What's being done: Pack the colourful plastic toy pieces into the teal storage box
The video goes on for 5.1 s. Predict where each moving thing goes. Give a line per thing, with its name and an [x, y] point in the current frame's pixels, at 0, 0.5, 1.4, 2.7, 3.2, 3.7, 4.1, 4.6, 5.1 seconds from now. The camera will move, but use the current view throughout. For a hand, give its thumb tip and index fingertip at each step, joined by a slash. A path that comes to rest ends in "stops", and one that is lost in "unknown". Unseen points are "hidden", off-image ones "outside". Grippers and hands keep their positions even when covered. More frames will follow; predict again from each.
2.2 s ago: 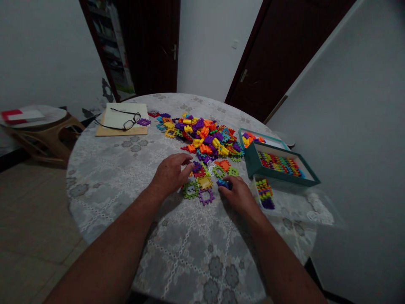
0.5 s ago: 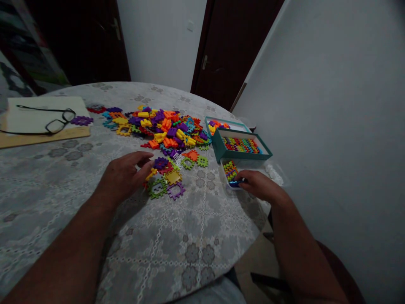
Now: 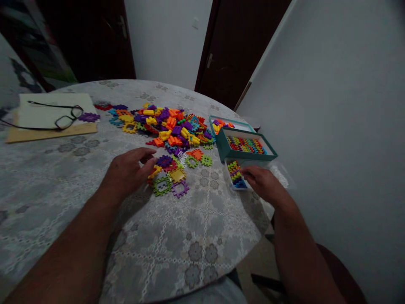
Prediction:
stack of purple, yellow and green toy pieces: [180, 189] [180, 189] [189, 183] [170, 175] [161, 161] [175, 172] [175, 173] [155, 155] [167, 159]
green square toy frame: [162, 185] [162, 185] [162, 185] [162, 185] [162, 185] [162, 185] [162, 185] [165, 191] [168, 191]
left hand: [155, 160]/[156, 153] [161, 170]/[162, 160] [163, 178]/[165, 166] [174, 181]/[181, 172] [159, 163]/[163, 155] [170, 174]/[179, 162] [170, 176]/[180, 161] [155, 158]/[159, 148] [165, 162]/[166, 153]
right hand: [244, 175]/[240, 176] [190, 176]/[183, 171] [196, 182]/[191, 174] [181, 179]/[177, 175] [191, 174]/[192, 172] [190, 172]/[189, 172] [185, 175]/[179, 174] [177, 191]/[176, 182] [177, 195]/[176, 189]

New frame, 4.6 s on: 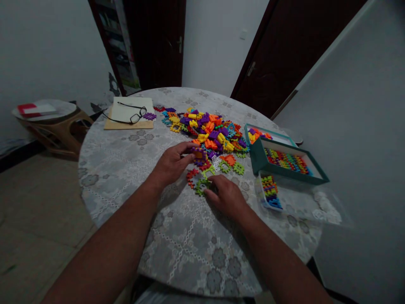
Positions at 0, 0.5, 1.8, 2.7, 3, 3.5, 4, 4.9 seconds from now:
stack of purple, yellow and green toy pieces: [198, 154] [206, 159] [221, 187] [221, 185] [221, 183] [313, 148] [309, 156] [306, 156]
left hand: [197, 157]/[200, 148] [204, 161]/[205, 154] [213, 191]/[223, 181] [214, 191]/[224, 185] [213, 188]/[223, 178] [213, 181]/[218, 173] [213, 185]/[215, 179] [212, 186]/[215, 181]
right hand: [207, 191]/[207, 182] [207, 195]/[208, 188] [228, 191]/[222, 190] [225, 196]/[216, 183] [219, 189]/[220, 184] [305, 148]/[306, 153] [304, 153]/[309, 157] [302, 154]/[307, 157]

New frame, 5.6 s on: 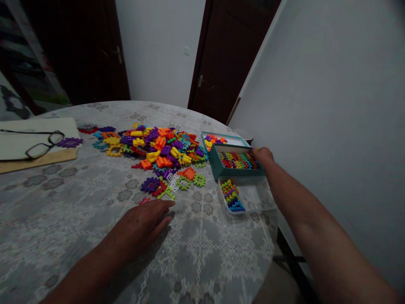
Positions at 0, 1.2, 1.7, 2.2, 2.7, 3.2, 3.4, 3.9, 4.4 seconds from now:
grey square toy piece: hidden hidden [152, 214] [162, 213] [159, 217] [124, 179] [126, 179] [143, 188] [165, 215]
red square toy piece: hidden hidden [144, 212] [153, 211] [158, 205] [108, 177] [110, 176] [129, 184] [166, 209]
pink square toy piece: hidden hidden hidden hidden hidden [150, 211] [149, 209] [156, 228] [173, 205]
left hand: [168, 217]/[175, 207] [157, 207]/[162, 193] [144, 228]/[154, 202] [153, 223]/[164, 200] [157, 213]/[163, 202] [120, 183]/[122, 171] [119, 182]/[121, 169] [136, 189]/[137, 175] [158, 219]/[165, 213]
right hand: [252, 150]/[258, 153] [260, 146]/[262, 142] [176, 216]/[167, 207] [169, 217]/[162, 203] [168, 219]/[165, 212] [163, 218]/[153, 207] [155, 229]/[148, 221] [157, 236]/[155, 217] [179, 209]/[169, 202]

